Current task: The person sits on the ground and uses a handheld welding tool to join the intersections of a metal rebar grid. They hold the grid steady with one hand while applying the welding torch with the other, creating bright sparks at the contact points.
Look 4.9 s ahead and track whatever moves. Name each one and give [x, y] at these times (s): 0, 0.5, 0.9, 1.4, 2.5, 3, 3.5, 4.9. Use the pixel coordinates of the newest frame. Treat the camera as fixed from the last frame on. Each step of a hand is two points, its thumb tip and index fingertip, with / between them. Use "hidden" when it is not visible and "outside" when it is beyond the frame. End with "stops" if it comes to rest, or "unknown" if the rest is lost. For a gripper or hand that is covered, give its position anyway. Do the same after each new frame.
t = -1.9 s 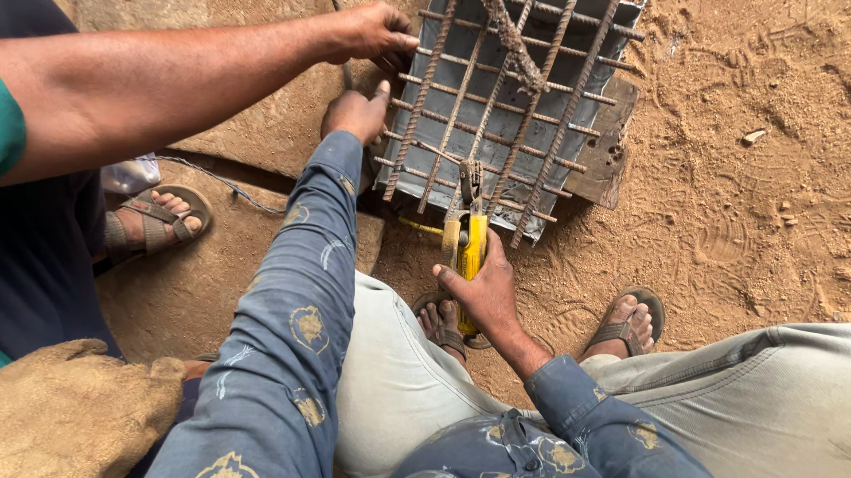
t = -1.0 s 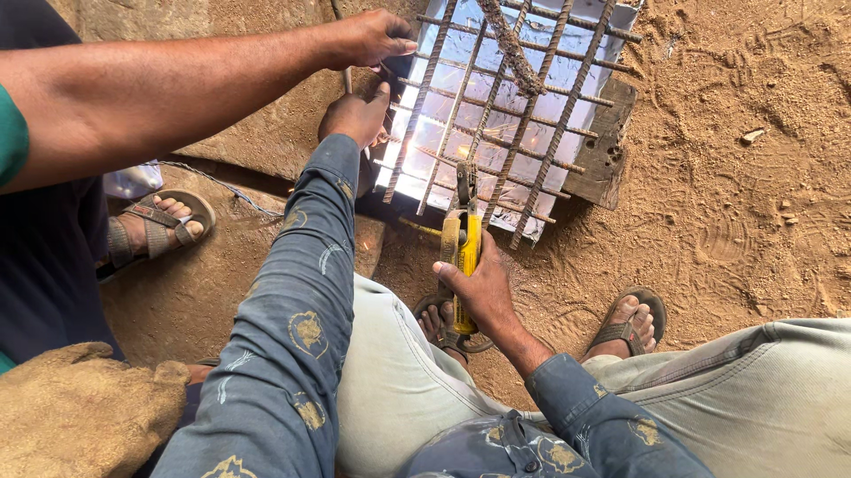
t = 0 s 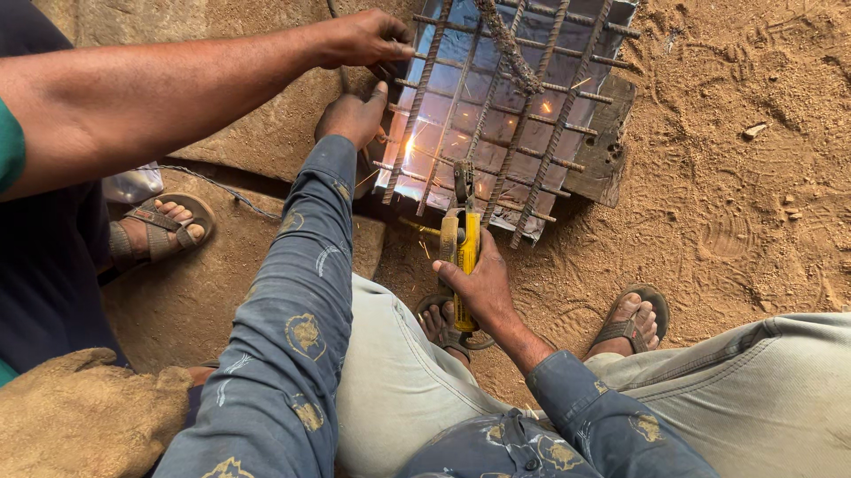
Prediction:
yellow welding electrode holder: [464, 243] [461, 243] [460, 243] [462, 242] [463, 237] [458, 226] stops
left hand: [409, 49]/[410, 53] [405, 60]/[412, 53] [404, 62]/[408, 60] [404, 65]/[405, 52] [392, 119]/[366, 144] [373, 112]/[368, 129] [360, 104]/[358, 119] [354, 128]/[352, 127]
right hand: [438, 266]/[461, 231] [437, 264]/[460, 236] [435, 265]/[458, 232] [438, 262]/[461, 231] [436, 258]/[465, 223] [429, 246]/[460, 211] [429, 245]/[454, 222] [426, 245]/[454, 213]

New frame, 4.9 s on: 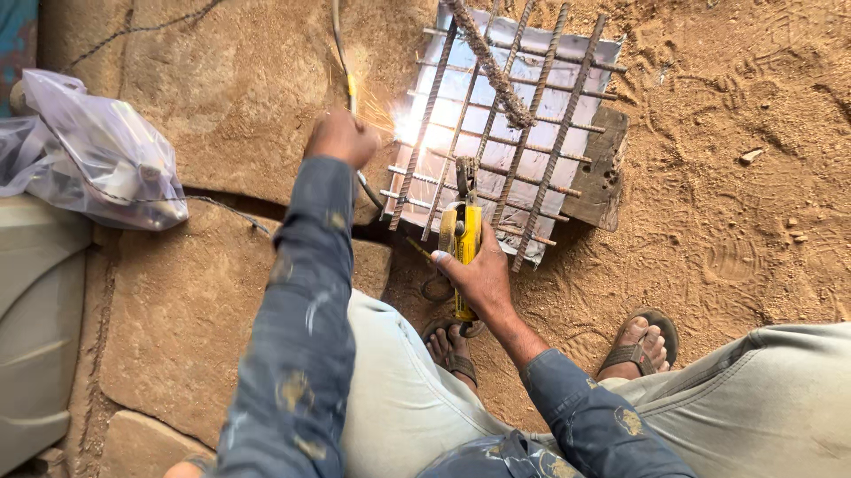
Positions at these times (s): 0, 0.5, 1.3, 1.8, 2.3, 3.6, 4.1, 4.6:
yellow welding electrode holder: [464, 234] [462, 235] [458, 233] [458, 232] [457, 231] [455, 212] stops
left hand: [368, 140]/[366, 139] [415, 221]/[409, 216] [415, 224]/[414, 222] [416, 233]/[409, 224] [415, 231]/[409, 223] [414, 228]/[408, 223] [413, 227]/[409, 226] [373, 181]/[363, 186]
right hand: [436, 255]/[465, 223] [435, 253]/[456, 228] [433, 254]/[461, 220] [430, 255]/[462, 219] [429, 253]/[463, 214] [427, 230]/[464, 192] stops

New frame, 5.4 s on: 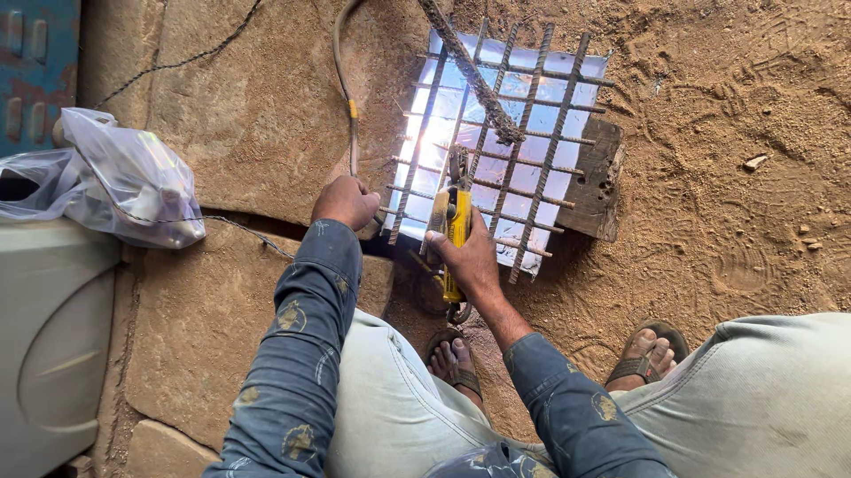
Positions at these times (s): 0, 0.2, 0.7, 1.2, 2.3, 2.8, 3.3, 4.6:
yellow welding electrode holder: [455, 220] [453, 219] [455, 220] [453, 219] [452, 217] [453, 215] [452, 193] [450, 189]
right hand: [431, 234]/[454, 216] [431, 233]/[453, 215] [429, 236]/[456, 208] [427, 233]/[456, 205] [427, 232]/[453, 204] [427, 232]/[458, 204] [423, 204]/[450, 192] [426, 201]/[444, 195]

